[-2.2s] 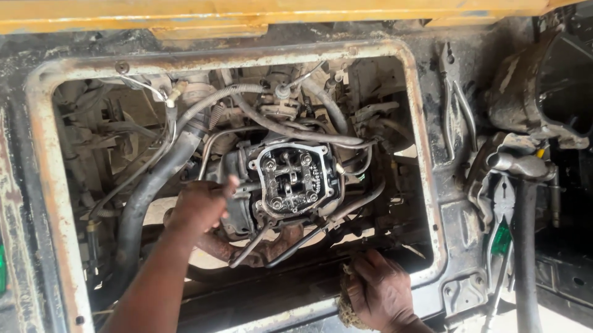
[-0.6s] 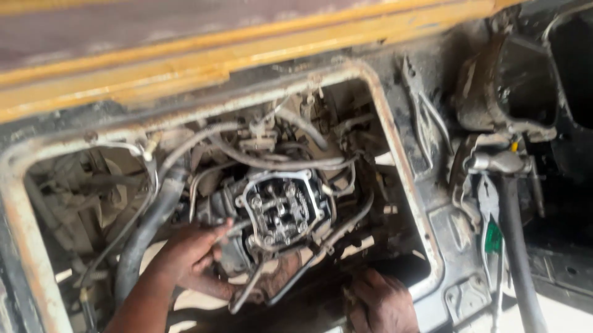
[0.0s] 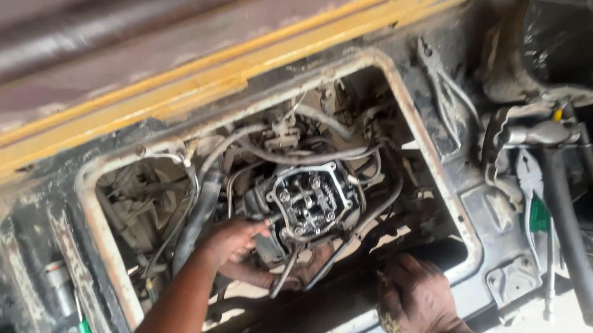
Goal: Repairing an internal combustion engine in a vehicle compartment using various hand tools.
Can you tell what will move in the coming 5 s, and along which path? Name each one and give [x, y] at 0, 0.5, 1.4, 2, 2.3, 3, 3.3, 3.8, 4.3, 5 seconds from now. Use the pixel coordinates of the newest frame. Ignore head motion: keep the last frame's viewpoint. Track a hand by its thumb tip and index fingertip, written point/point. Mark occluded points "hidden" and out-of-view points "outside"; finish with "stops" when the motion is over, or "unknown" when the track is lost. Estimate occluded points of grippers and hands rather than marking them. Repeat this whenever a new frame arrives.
tubular metal spark plug wrench: [266, 223] [263, 220] [249, 227] [253, 223] [254, 226] [256, 224] [263, 225] [260, 230] [255, 228] [251, 229]
dirty crumpled rag: [387, 313] [384, 305] [379, 295] [381, 315] [385, 321] stops
left hand: [265, 225]/[263, 237] [261, 228]/[253, 235] [246, 224]/[239, 238] [240, 224]/[242, 232] [243, 239]/[243, 228] [244, 217]/[245, 230] [250, 234]/[252, 222] [254, 231]/[249, 223] [242, 241]/[241, 234] [250, 233]/[245, 225]
right hand: [387, 293]/[383, 273] [386, 285]/[384, 266] [376, 282]/[378, 263] [379, 286]/[385, 270] [380, 290]/[385, 271] [385, 292]/[385, 275] [388, 295]/[385, 277] [389, 298]/[387, 279] [388, 295]/[386, 279] [384, 300]/[382, 279]

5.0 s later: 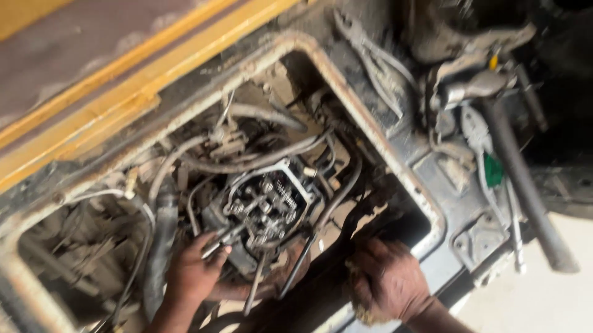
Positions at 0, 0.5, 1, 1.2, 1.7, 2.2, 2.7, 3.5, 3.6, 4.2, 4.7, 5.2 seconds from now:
tubular metal spark plug wrench: [222, 240] [231, 231] [226, 232] [222, 235] [228, 231] [226, 227] [221, 230] [217, 217] [219, 212] [215, 221] [211, 220] [211, 224]
dirty crumpled rag: [364, 305] [357, 268] [352, 276] [357, 298] [359, 295] [360, 294] [357, 296] [352, 291] [351, 289] [353, 290] [353, 290] [354, 295]
left hand: [221, 245]/[215, 238] [222, 229]/[218, 230] [222, 247]/[215, 235] [215, 236]/[213, 238] [214, 234]/[212, 229] [217, 235]/[213, 234] [220, 236]/[213, 232] [221, 213]/[220, 231] [222, 216]/[217, 230] [219, 227]/[213, 231] [216, 230]/[213, 239] [211, 225]/[210, 239]
right hand: [359, 281]/[353, 261] [360, 269]/[357, 254] [356, 270]/[352, 253] [355, 271]/[350, 252] [355, 270]/[351, 254] [355, 267]/[351, 249] [356, 268]/[352, 251] [350, 260]/[348, 246] [350, 261]/[348, 245] [347, 260]/[347, 246] [349, 261]/[349, 249] [348, 262]/[349, 251]

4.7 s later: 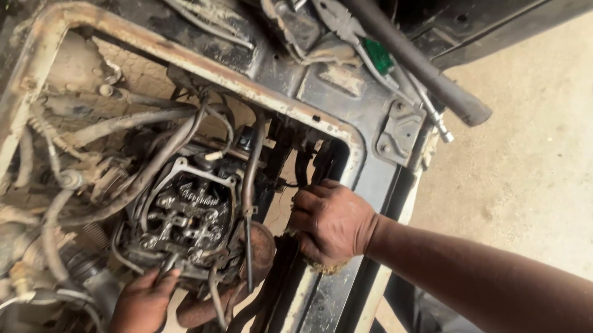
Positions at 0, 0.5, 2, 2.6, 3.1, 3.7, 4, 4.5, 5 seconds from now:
tubular metal spark plug wrench: [170, 265] [173, 268] [173, 268] [143, 297] outside outside [149, 322] [157, 293] outside
dirty crumpled rag: [322, 265] [325, 269] [326, 259] [326, 261] outside outside outside outside outside
left hand: [178, 273]/[183, 282] [170, 272]/[182, 283] [169, 265]/[173, 277] [185, 301]/[153, 296] outside outside outside outside outside
right hand: [304, 239]/[300, 225] [304, 239]/[302, 226] [306, 231]/[296, 216] [313, 235]/[300, 220] outside [151, 331]/outside [183, 248]/[169, 250] [178, 285]/[165, 287] outside

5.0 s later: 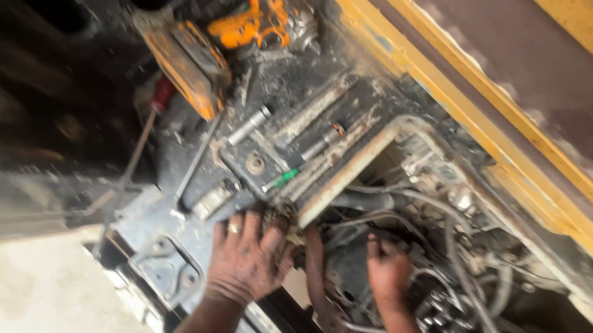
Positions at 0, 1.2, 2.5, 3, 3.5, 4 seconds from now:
tubular metal spark plug wrench: [374, 242] [379, 241] [462, 275] [406, 256] [408, 261] [412, 264]
dirty crumpled rag: [278, 225] [294, 213] outside outside outside outside
left hand: [288, 249]/[280, 218] [288, 239]/[278, 206] outside/[430, 305] [406, 252]/[385, 259] [403, 255]/[387, 245] [399, 255]/[382, 248]
right hand: [362, 239]/[371, 254] [366, 230]/[365, 245] outside outside outside outside

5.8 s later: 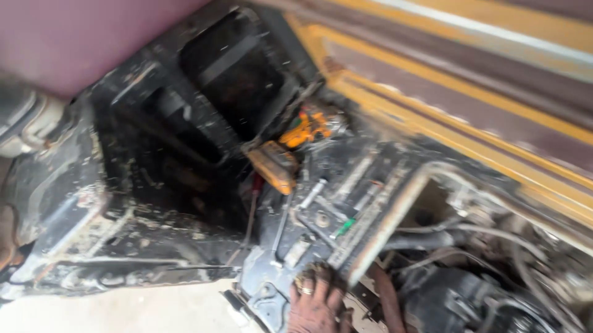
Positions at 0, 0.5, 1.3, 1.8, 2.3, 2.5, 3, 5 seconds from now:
dirty crumpled rag: [317, 276] [317, 252] [306, 267] [312, 272] [310, 272] [310, 269] [302, 269] [298, 273]
long red-handled screwdriver: [252, 213] [324, 236] [551, 309] [557, 307] [545, 324] outside outside [395, 273]

